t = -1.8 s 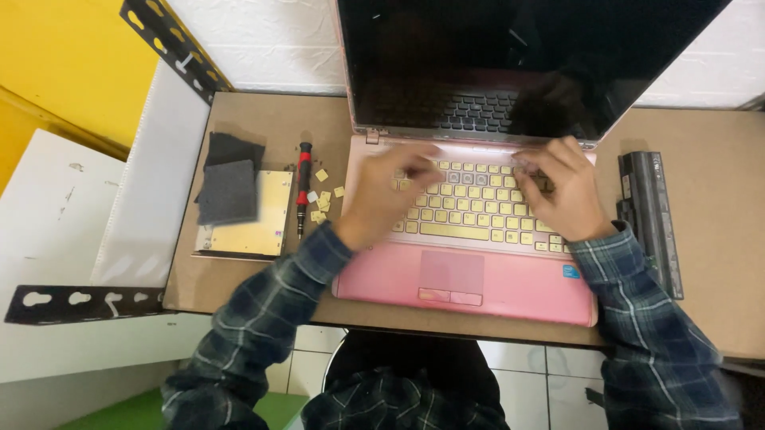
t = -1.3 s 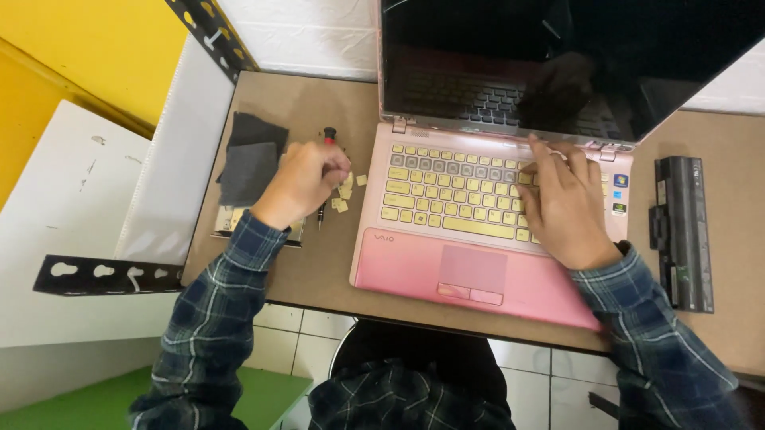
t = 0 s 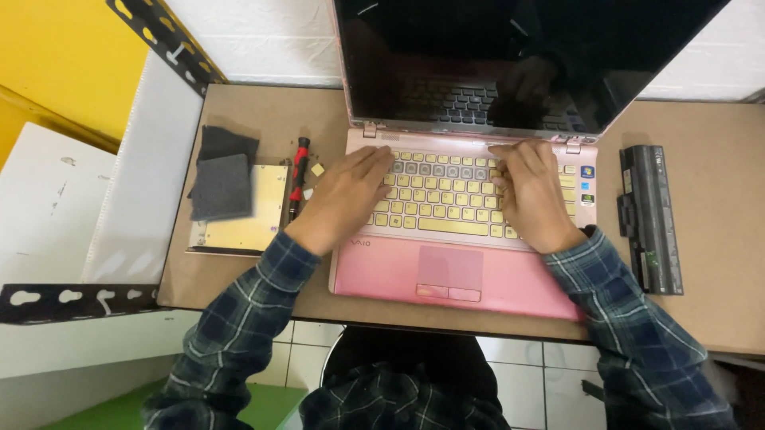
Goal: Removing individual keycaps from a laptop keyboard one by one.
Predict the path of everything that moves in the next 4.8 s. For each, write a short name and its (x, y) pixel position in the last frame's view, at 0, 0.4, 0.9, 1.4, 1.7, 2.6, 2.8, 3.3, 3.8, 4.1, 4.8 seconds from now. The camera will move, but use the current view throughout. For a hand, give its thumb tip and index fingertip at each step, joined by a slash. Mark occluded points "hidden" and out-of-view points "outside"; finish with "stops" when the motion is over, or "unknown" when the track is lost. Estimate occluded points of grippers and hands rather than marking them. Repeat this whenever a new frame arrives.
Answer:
left hand: (387, 185)/(392, 159) (359, 195)/(360, 166) (379, 186)/(374, 172) (379, 183)/(372, 177) (371, 185)/(366, 184) (378, 174)/(382, 176) (370, 178)/(368, 180) (343, 199)/(351, 177) (343, 199)/(346, 207) (352, 185)/(358, 152) (362, 175)/(362, 171)

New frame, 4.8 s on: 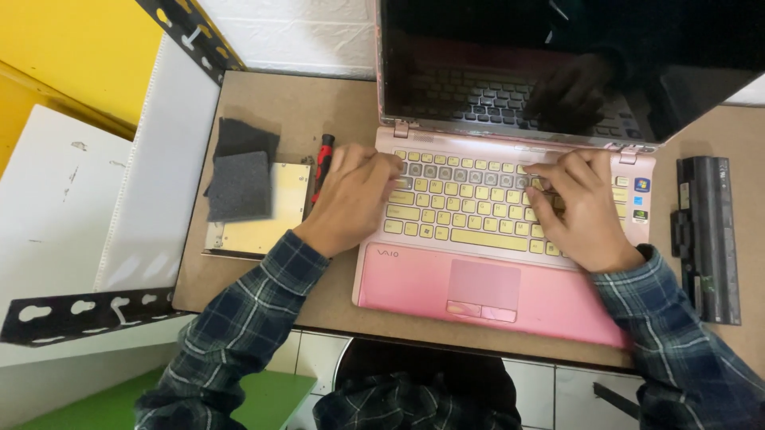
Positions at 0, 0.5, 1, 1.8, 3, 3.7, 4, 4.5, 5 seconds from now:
small yellow Esc keycap: (400, 154) (400, 154) (400, 154) (401, 154) (359, 175) stops
wide yellow Caps Lock keycap: (402, 197) (402, 197) (402, 197) (402, 197) (402, 197) (402, 197) (402, 197) (405, 213) (402, 192)
left hand: (393, 180)/(392, 175) (386, 188)/(397, 167) (352, 183)/(349, 178) (405, 161)/(403, 158) (350, 161)/(353, 169) (403, 226)/(403, 194) (401, 214)/(400, 188) (386, 201)/(394, 201) (392, 186)/(398, 186)
right hand: (529, 188)/(531, 169) (530, 189)/(530, 169) (531, 190)/(528, 172) (532, 190)/(527, 172) (529, 187)/(529, 169) (593, 162)/(590, 154) (611, 163)/(599, 154) (587, 165)/(578, 159) (578, 168)/(572, 161)

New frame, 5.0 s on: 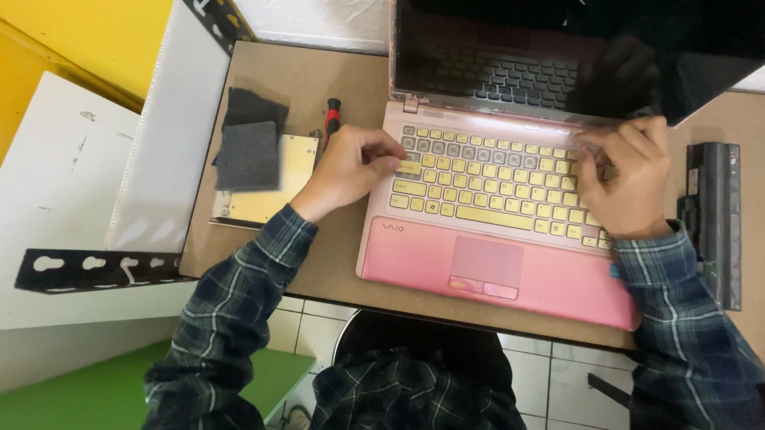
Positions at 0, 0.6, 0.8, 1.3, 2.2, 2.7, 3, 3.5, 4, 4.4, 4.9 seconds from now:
left hand: (399, 160)/(406, 160) (407, 168)/(409, 158) (406, 164)/(409, 154) (397, 175)/(397, 175) (385, 188)/(402, 172) (390, 195)/(414, 173) (382, 199)/(414, 172) (368, 194)/(413, 169) (400, 173)/(413, 155) (410, 169)/(414, 154) (401, 170)/(410, 164)

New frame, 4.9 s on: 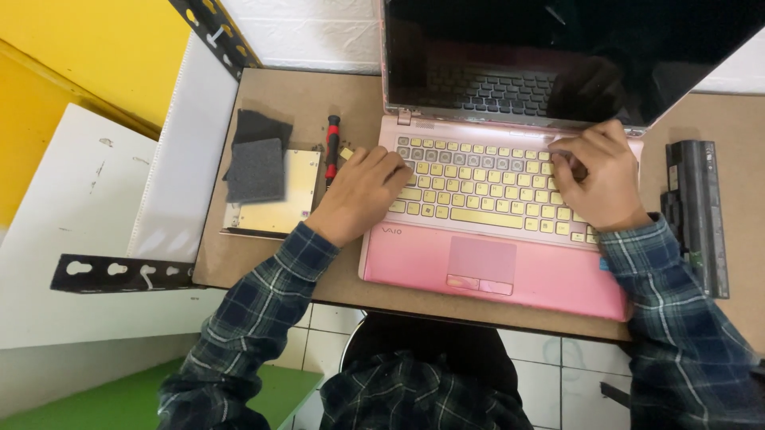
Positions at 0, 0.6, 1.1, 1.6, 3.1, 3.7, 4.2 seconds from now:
left hand: (398, 177)/(406, 171) (411, 179)/(411, 172) (409, 174)/(402, 178) (408, 181)/(404, 176) (413, 177)/(398, 131) (411, 166)/(391, 110) (413, 208)/(410, 190)

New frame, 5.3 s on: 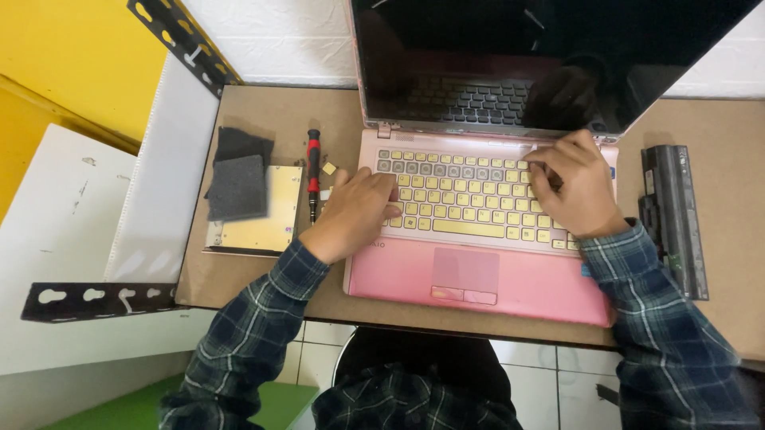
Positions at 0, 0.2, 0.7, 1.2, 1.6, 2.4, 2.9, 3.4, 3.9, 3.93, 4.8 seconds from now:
left hand: (399, 215)/(392, 204) (401, 214)/(395, 191) (399, 213)/(404, 190) (402, 211)/(402, 190) (401, 211)/(400, 194) (392, 205)/(394, 198) (374, 193)/(361, 161) (366, 182)/(358, 154) (357, 142)/(378, 131) (361, 143)/(378, 130) (377, 117)/(388, 106)
right hand: (534, 166)/(529, 161) (534, 166)/(529, 162) (534, 167)/(530, 162) (536, 166)/(529, 161) (705, 118)/(719, 101) (695, 117)/(680, 101) (605, 153)/(619, 197) (603, 151)/(633, 147) (595, 130)/(607, 158) (596, 130)/(606, 151) (620, 117)/(602, 129)

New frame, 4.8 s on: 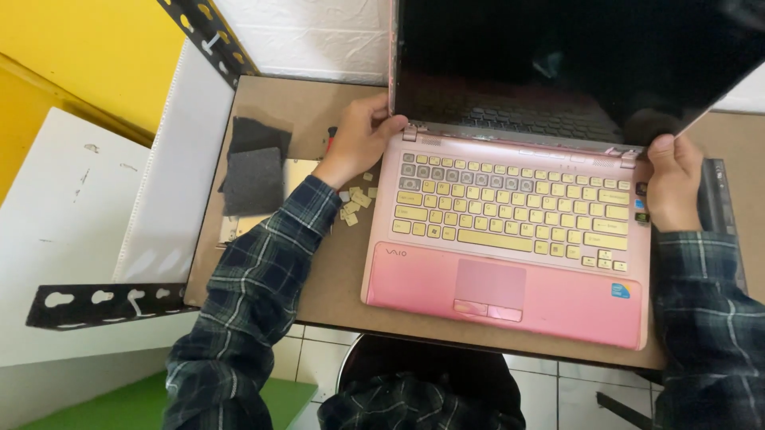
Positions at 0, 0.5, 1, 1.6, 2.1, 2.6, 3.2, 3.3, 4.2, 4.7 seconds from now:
yellow Ctrl keycap: (402, 227) (402, 227) hidden hidden hidden (403, 226) (399, 243) (403, 249) (376, 202) (373, 221)
left hand: (405, 117)/(417, 107) (390, 158)/(378, 110) (400, 236)/(415, 219) (378, 224)/(414, 219) (394, 231)/(401, 218) (406, 230)/(399, 221) (403, 242)/(396, 236) (404, 244)/(395, 250) (376, 204)/(377, 206) (364, 220)/(367, 223)
right hand: (662, 129)/(638, 140) (668, 134)/(651, 135) (666, 128)/(643, 128) stops

